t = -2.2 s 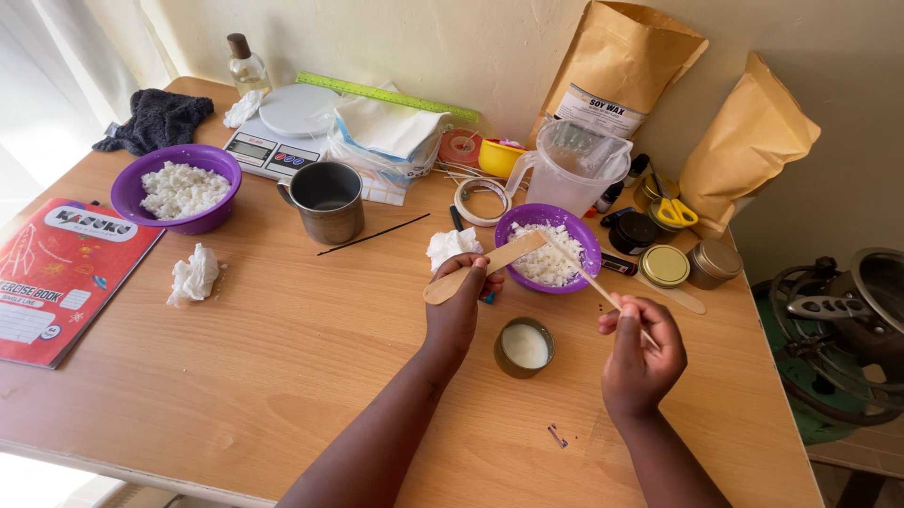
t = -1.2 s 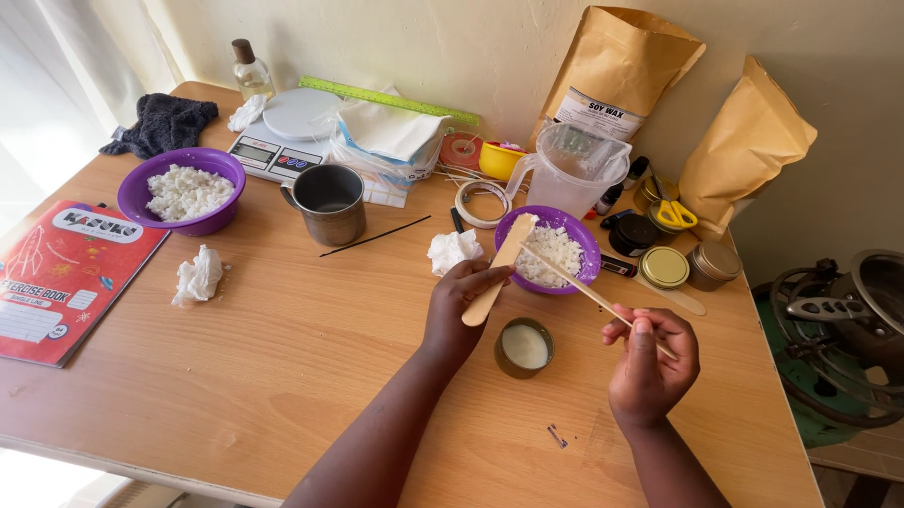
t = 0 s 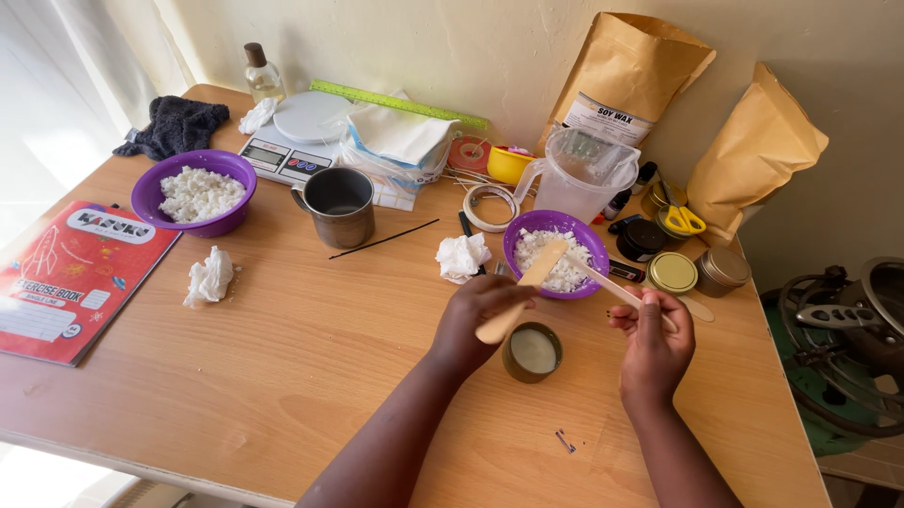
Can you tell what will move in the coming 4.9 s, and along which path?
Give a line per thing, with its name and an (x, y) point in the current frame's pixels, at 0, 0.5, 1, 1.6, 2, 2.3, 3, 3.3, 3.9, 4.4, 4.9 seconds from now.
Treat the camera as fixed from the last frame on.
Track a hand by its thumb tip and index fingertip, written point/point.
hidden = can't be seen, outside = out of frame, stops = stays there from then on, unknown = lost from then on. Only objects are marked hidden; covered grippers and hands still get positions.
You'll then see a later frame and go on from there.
wide wooden craft stick: (523, 291) (488, 265) (506, 273) (488, 256) (492, 266) (557, 352) (638, 309) (607, 299) (592, 310) stops
left hand: (524, 298)/(542, 285) (481, 259)/(482, 256) (507, 271)/(507, 270) (461, 252)/(474, 258) (486, 255)/(486, 263) (573, 374)/(569, 337) (543, 388)/(557, 325) (537, 381)/(559, 316) (536, 373)/(565, 322) stops
right hand: (651, 297)/(645, 292) (680, 305)/(661, 288) (652, 306)/(640, 292) (672, 300)/(663, 297) (634, 328)/(683, 321) (551, 370)/(573, 329) (660, 277)/(659, 268) (648, 264)/(614, 289) (603, 282)/(586, 313) (605, 266)/(585, 303) (603, 268)/(583, 308)

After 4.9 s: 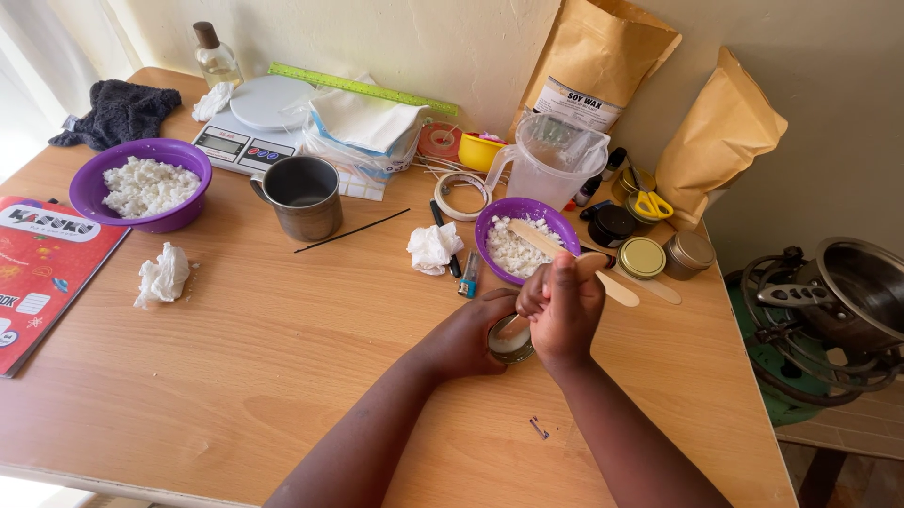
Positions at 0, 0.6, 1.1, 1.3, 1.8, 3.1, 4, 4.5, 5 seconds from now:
wide wooden craft stick: (551, 296) (557, 294) (554, 293) (553, 291) (549, 298) (545, 295) (555, 284) (552, 322) (551, 298)
right hand: (566, 254)/(548, 295) (578, 261)/(556, 297) (572, 258)/(552, 297) (571, 257)/(550, 295) (559, 258)/(544, 298) (539, 271)/(539, 308) (572, 237)/(551, 275) (542, 320)/(535, 333) (546, 288)/(535, 307)

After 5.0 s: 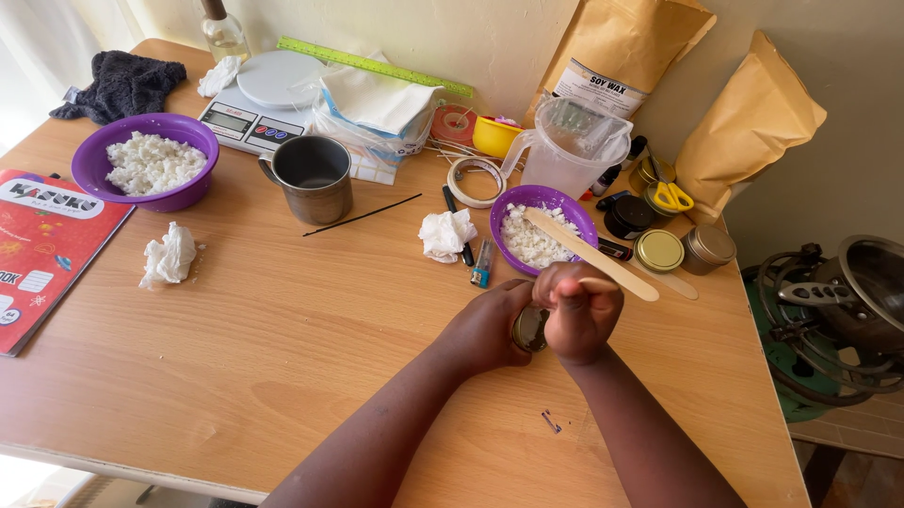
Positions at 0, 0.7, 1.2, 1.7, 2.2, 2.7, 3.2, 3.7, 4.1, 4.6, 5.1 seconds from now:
wide wooden craft stick: (575, 294) (599, 282) (610, 315) (598, 320) (612, 333) (594, 319) (584, 283) (501, 328) (599, 314) (577, 302) (567, 320)
small open metal tin of wax: (531, 329) (535, 337) (533, 338) (527, 332) (526, 326) (515, 315) (516, 333) (522, 375) (517, 331) (517, 333) (515, 321)
left hand: (527, 348)/(546, 301) (521, 354)/(553, 305) (523, 355)/(549, 304) (524, 347)/(541, 300) (533, 359)/(543, 298) (535, 350)/(526, 285) (528, 368)/(537, 302) (510, 396)/(534, 349) (511, 364)/(541, 305) (522, 378)/(524, 311) (521, 361)/(519, 301)
right hand: (571, 283)/(557, 302) (634, 231)/(600, 267) (671, 273)/(629, 295) (652, 285)/(621, 300) (669, 309)/(617, 327) (626, 290)/(589, 327) (608, 232)/(601, 283) (471, 361)/(519, 362) (613, 274)/(594, 318) (565, 266)/(554, 308) (554, 281)/(536, 321)

